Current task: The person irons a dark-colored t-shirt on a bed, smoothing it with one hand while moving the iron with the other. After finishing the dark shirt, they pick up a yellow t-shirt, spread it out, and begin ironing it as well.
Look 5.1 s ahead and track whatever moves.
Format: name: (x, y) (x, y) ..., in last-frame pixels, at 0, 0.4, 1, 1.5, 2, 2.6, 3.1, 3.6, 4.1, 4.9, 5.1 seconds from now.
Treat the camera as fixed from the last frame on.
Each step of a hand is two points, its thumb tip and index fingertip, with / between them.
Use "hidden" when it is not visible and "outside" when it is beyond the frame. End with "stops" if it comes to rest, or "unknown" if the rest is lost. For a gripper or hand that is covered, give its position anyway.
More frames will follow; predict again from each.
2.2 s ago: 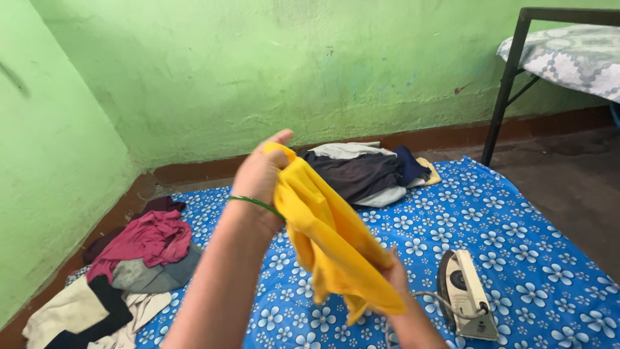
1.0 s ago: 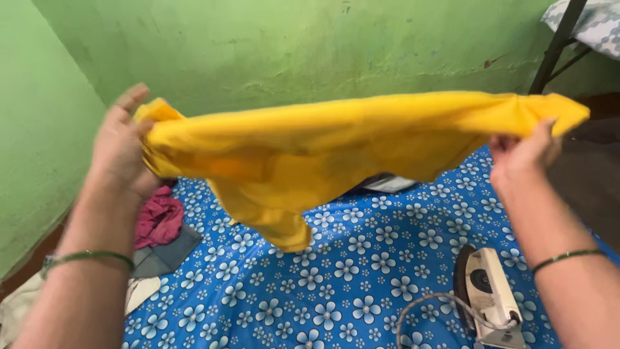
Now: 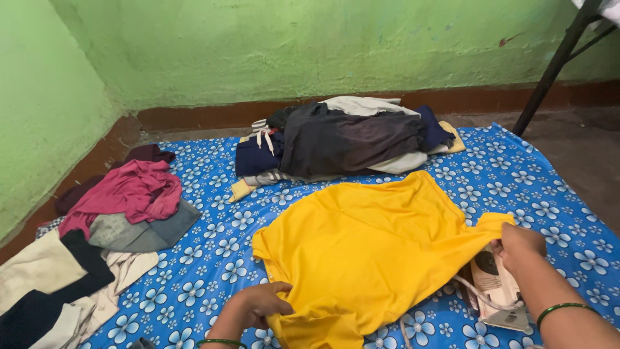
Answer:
yellow t-shirt: (356, 252) (362, 216) (355, 217) (371, 109) (349, 174) (349, 244) (353, 245) (348, 251) (329, 257) (338, 248) (336, 254)
white corded clothes iron: (494, 286) (494, 286) (494, 286) (494, 286) (494, 286) (494, 286) (509, 279) outside (378, 248) (286, 269) (273, 301)
left hand: (289, 310)/(290, 288) (227, 232)/(244, 247) (246, 207)/(252, 206) (202, 53)/(190, 15) (245, 191)/(238, 172) (228, 298)/(234, 276) (334, 307)/(341, 279) (336, 318)/(363, 305) (281, 281)/(273, 259) (210, 278)/(200, 287) (210, 279)/(200, 287)
right hand: (505, 227)/(503, 226) (538, 190)/(532, 191) (480, 191)/(481, 186) (588, 54)/(607, 16) (501, 188)/(492, 190) (494, 269)/(493, 265) (501, 272)/(516, 273) outside (379, 240)/(384, 240) (275, 259)/(287, 258) (260, 286)/(276, 288)

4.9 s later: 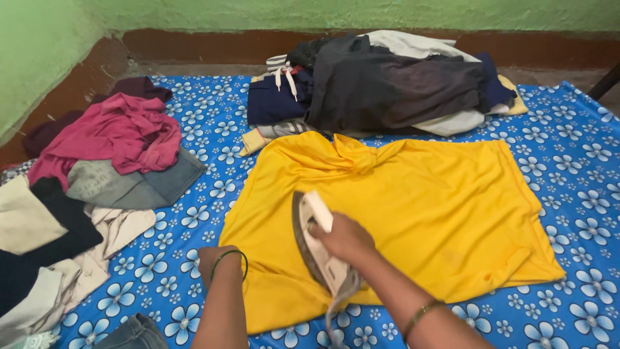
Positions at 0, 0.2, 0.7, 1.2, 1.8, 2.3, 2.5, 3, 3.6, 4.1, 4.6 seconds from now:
yellow t-shirt: (378, 218) (374, 225) (380, 219) (374, 231) (372, 229) (379, 231) stops
white corded clothes iron: (323, 242) (308, 280) (366, 250) (421, 223) (427, 247) (427, 247) (426, 246) (490, 230) (515, 235) (441, 270) (477, 224)
left hand: (226, 241)/(214, 249) (225, 242)/(213, 249) (229, 232)/(211, 230) (346, 258)/(328, 221) (355, 258)/(333, 223) (357, 260)/(334, 223) (365, 270)/(333, 223) (365, 273)/(333, 224) (367, 270)/(336, 222) stops
right hand: (309, 229)/(322, 227) (293, 261)/(309, 263) (354, 229)/(373, 227) (415, 199)/(433, 206) (532, 277)/(551, 256) (505, 237)/(519, 225) (418, 225)/(440, 200) (496, 209)/(519, 191) (516, 211)/(531, 203) (438, 245)/(455, 229) (477, 202)/(500, 194)

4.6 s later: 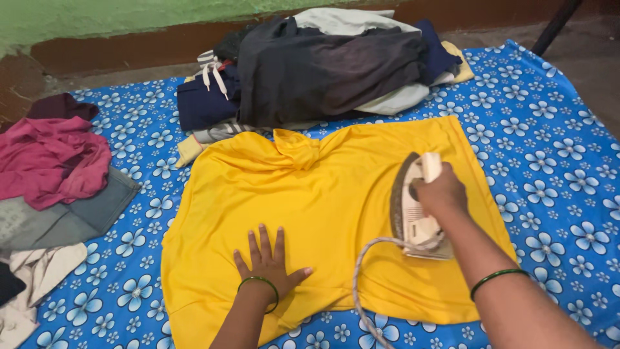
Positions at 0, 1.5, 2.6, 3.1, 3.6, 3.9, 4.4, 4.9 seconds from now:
yellow t-shirt: (334, 225) (334, 225) (334, 225) (334, 225) (327, 224) (326, 225) (348, 244) (362, 249)
white corded clothes iron: (419, 206) (454, 264) (467, 243) (462, 215) (481, 266) (477, 250) (450, 250) (362, 268)
left hand: (310, 272)/(279, 228) (308, 269)/(282, 231) (309, 269)/(283, 231) (309, 268)/(284, 231) (342, 303)/(335, 269) (339, 306)/(352, 285) (302, 257)/(294, 236) (201, 258)/(191, 259)
right hand: (412, 184)/(435, 172) (457, 242)/(480, 233) (465, 220)/(485, 212) (459, 197)/(467, 191) (480, 247)/(493, 240) (480, 233)/(483, 226) (451, 237)/(454, 230) (358, 255)/(350, 236)

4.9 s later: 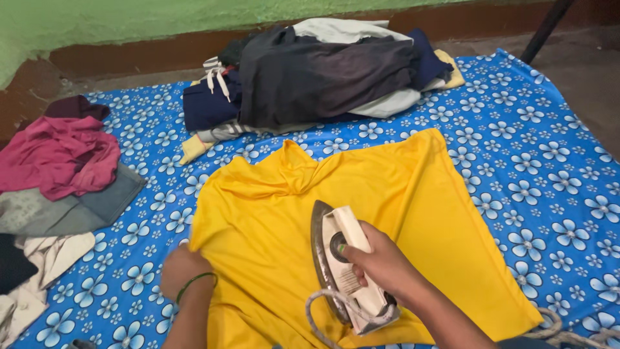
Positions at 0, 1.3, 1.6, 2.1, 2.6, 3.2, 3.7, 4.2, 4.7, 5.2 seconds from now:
yellow t-shirt: (354, 247) (311, 226) (305, 225) (305, 225) (305, 225) (305, 225) (305, 225) (302, 231) (298, 224) (298, 224)
white corded clothes iron: (350, 265) (363, 245) (361, 248) (405, 186) (349, 242) (305, 205) (334, 251) (334, 251) (334, 251) (318, 215)
left hand: (197, 254)/(188, 255) (231, 149)/(207, 134) (258, 219)/(232, 205) (214, 245)/(185, 235) (241, 238)/(231, 217) stops
right hand: (344, 251)/(338, 234) (353, 225)/(364, 213) (353, 226)/(366, 215) (397, 163)/(412, 154) (338, 224)/(343, 204) (291, 185)/(302, 174) (356, 189)/(359, 194) (416, 149)/(437, 148) (358, 181)/(365, 183) (307, 191)/(322, 171)

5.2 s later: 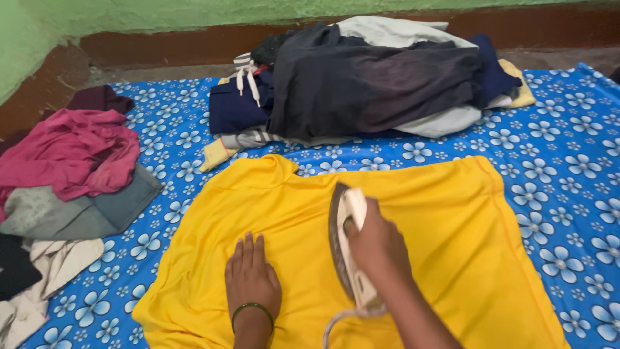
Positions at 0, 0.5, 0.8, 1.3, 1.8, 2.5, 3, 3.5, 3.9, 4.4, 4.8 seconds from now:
yellow t-shirt: (334, 260) (334, 260) (334, 260) (334, 260) (334, 260) (334, 260) (356, 278) (386, 300) (363, 288) stops
white corded clothes iron: (356, 247) (410, 261) (455, 221) (465, 262) (463, 208) (476, 283) (505, 275) (429, 279) (378, 279) (372, 281) (326, 246)
left hand: (266, 264)/(258, 237) (262, 261)/(255, 235) (264, 262)/(256, 235) (262, 262)/(254, 236) (263, 259)/(256, 233) (381, 311)/(379, 274) outside (313, 271)/(295, 251) (173, 280)/(160, 279) (256, 251)/(240, 229) (294, 261)/(282, 231)
right hand: (349, 224)/(366, 200) (404, 242)/(425, 218) (456, 202)/(482, 182) (469, 245)/(493, 223) (462, 188)/(482, 170) (479, 267)/(493, 243) (518, 262)/(532, 233) (435, 272)/(442, 235) (380, 267)/(381, 236) (366, 272)/(363, 245) (324, 234)/(326, 214)

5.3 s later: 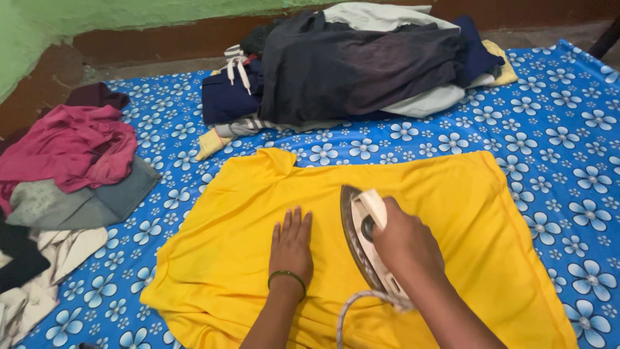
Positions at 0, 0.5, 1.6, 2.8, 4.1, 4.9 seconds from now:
white corded clothes iron: (374, 244) (424, 229) (486, 224) (496, 196) (517, 237) (530, 252)
left hand: (300, 244)/(305, 212) (318, 242)/(306, 214) (317, 240)/(308, 212) unknown
right hand: (379, 228)/(386, 209) (425, 211)/(438, 192) (489, 207)/(511, 191) (495, 180)/(514, 165) (520, 221)/(545, 207) (537, 235)/(560, 217)

